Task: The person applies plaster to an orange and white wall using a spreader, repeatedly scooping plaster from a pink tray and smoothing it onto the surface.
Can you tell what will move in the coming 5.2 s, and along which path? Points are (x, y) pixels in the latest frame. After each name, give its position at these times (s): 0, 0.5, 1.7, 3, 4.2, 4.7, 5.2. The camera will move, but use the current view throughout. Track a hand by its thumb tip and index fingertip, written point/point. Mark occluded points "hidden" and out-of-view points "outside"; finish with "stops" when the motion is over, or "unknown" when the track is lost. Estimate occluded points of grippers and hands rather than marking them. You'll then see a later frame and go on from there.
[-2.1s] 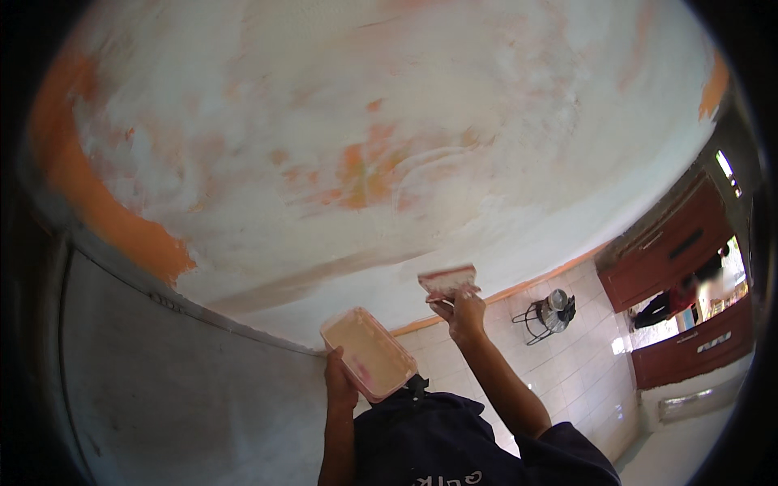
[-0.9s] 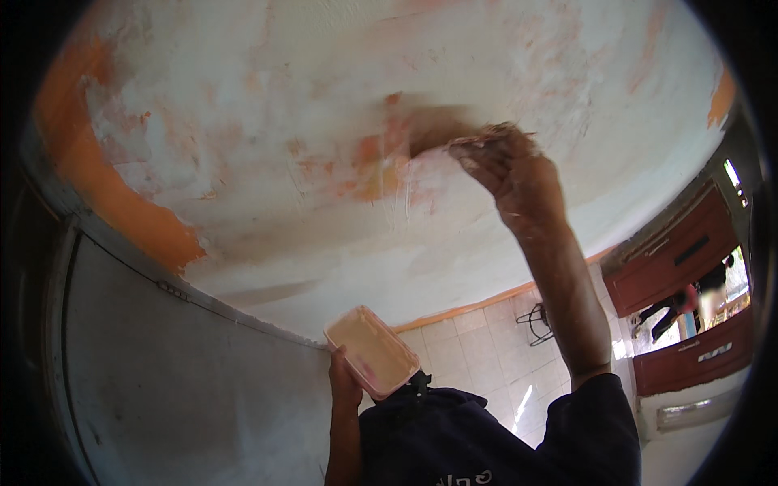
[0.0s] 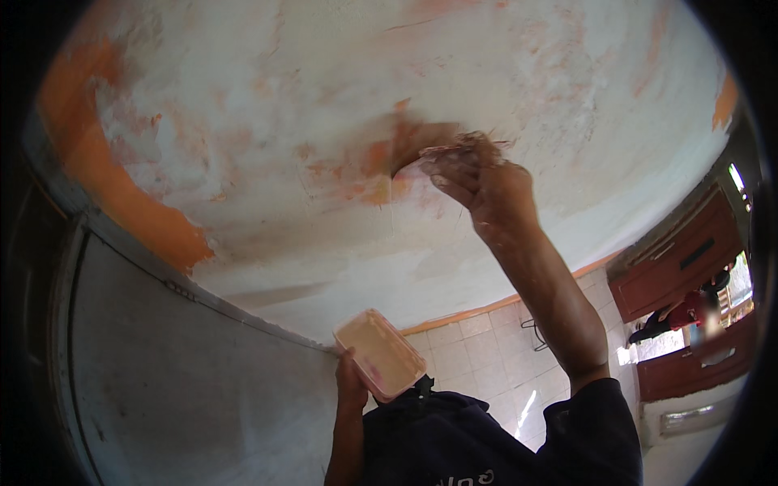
pink plastic plaster tray: (379, 355) (380, 358) (378, 356) (386, 347) (392, 344) (391, 345) (396, 350)
red plaster spreader: (435, 159) (457, 294) (452, 263) (459, 292) (472, 297) (449, 321) (480, 304)
left hand: (351, 350)/(362, 342) (349, 352)/(360, 344) (348, 349)/(360, 342) (354, 332)/(374, 332) (351, 332)/(375, 329) (351, 333)/(375, 329) (365, 337)/(372, 324)
right hand: (478, 132)/(449, 144) (463, 299)/(456, 300) (465, 265)/(452, 271) (479, 318)/(473, 309) (498, 314)/(487, 308) (480, 340)/(470, 332) (510, 271)/(496, 249)

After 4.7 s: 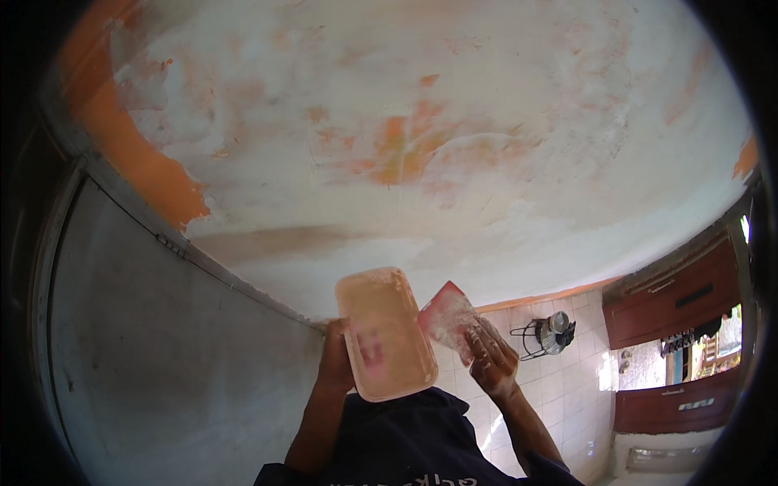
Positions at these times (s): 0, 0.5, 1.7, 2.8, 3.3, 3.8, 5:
pink plastic plaster tray: (385, 334) (390, 341) (403, 348) (411, 334) (382, 333) (366, 338) (363, 340)
red plaster spreader: (450, 320) (489, 308) (458, 293) (467, 360) (466, 297) (473, 235) (499, 247)
left hand: (345, 316)/(371, 315) (360, 322)/(369, 309) (384, 334)/(379, 312) (401, 318)/(388, 308) (349, 318)/(357, 321) (332, 326)/(342, 323) (330, 327)/(340, 322)
right hand: (478, 344)/(471, 335) (527, 278)/(516, 252) (452, 279)/(455, 265) (470, 335)/(466, 333) (488, 311)/(480, 301) (479, 232)/(474, 229) (512, 249)/(506, 244)

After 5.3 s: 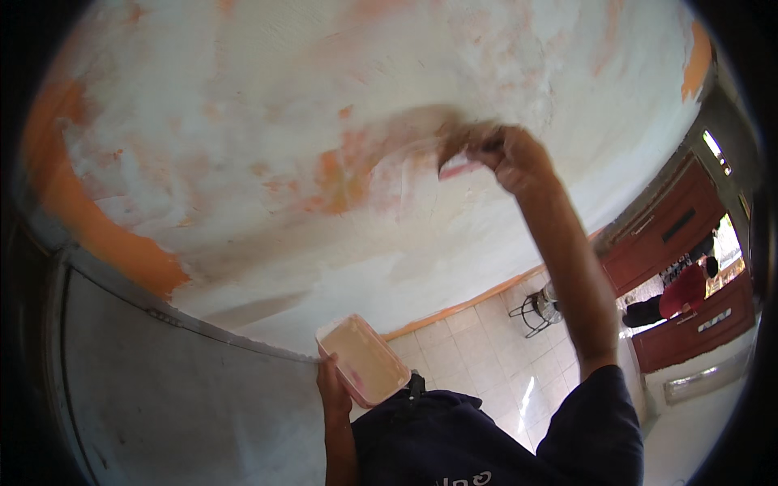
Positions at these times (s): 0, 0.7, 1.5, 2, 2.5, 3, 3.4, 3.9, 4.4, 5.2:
red plaster spreader: (464, 159) (442, 221) (475, 236) (435, 165) (467, 226) (380, 203) (398, 117) (462, 253) (443, 157) (484, 236)
right hand: (483, 134)/(478, 135) (456, 210)/(453, 214) (496, 233)/(480, 237) (456, 135)/(444, 133) (484, 238)/(470, 233) (404, 177)/(394, 175) (437, 72)/(415, 77) (475, 253)/(465, 254) (466, 125)/(456, 125) (498, 233)/(488, 236)

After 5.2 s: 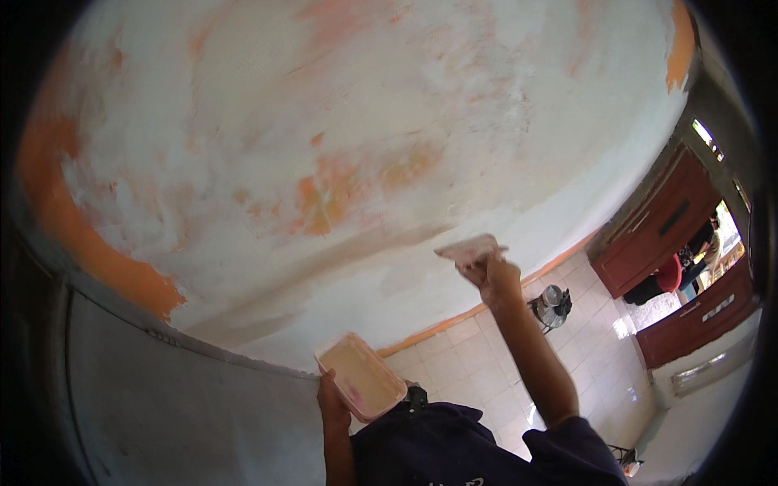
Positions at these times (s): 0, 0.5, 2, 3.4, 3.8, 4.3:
pink plastic plaster tray: (361, 378) (358, 376) (415, 347) (428, 348) (444, 329) (461, 294)
red plaster spreader: (470, 250) (474, 118) (450, 314) (453, 349) (489, 302) (513, 241)
left hand: (326, 371)/(337, 366) (325, 371)/(339, 364) (363, 362)/(395, 334) (399, 352)/(415, 328) (412, 331)/(430, 312) (437, 306)/(447, 285)
right hand: (483, 247)/(475, 250) (518, 83)/(506, 91) (475, 323)/(476, 307) (478, 339)/(470, 339) (516, 310)/(503, 304) (539, 260)/(528, 247)

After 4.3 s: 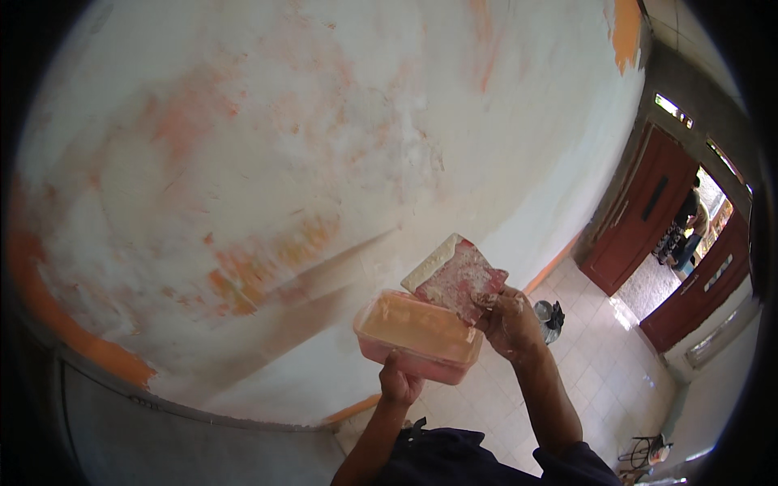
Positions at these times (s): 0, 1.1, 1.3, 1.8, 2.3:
red plaster spreader: (453, 279) (483, 175) (440, 132) (504, 137) (498, 4)
left hand: (391, 352)/(403, 329) (404, 354)/(410, 328) (396, 362)/(405, 331) (391, 369)/(398, 338) (387, 374)/(394, 341)
right hand: (483, 294)/(471, 282) (503, 165)/(493, 165) (467, 100)/(460, 107) (532, 127)/(517, 134) (529, 14)/(506, 17)

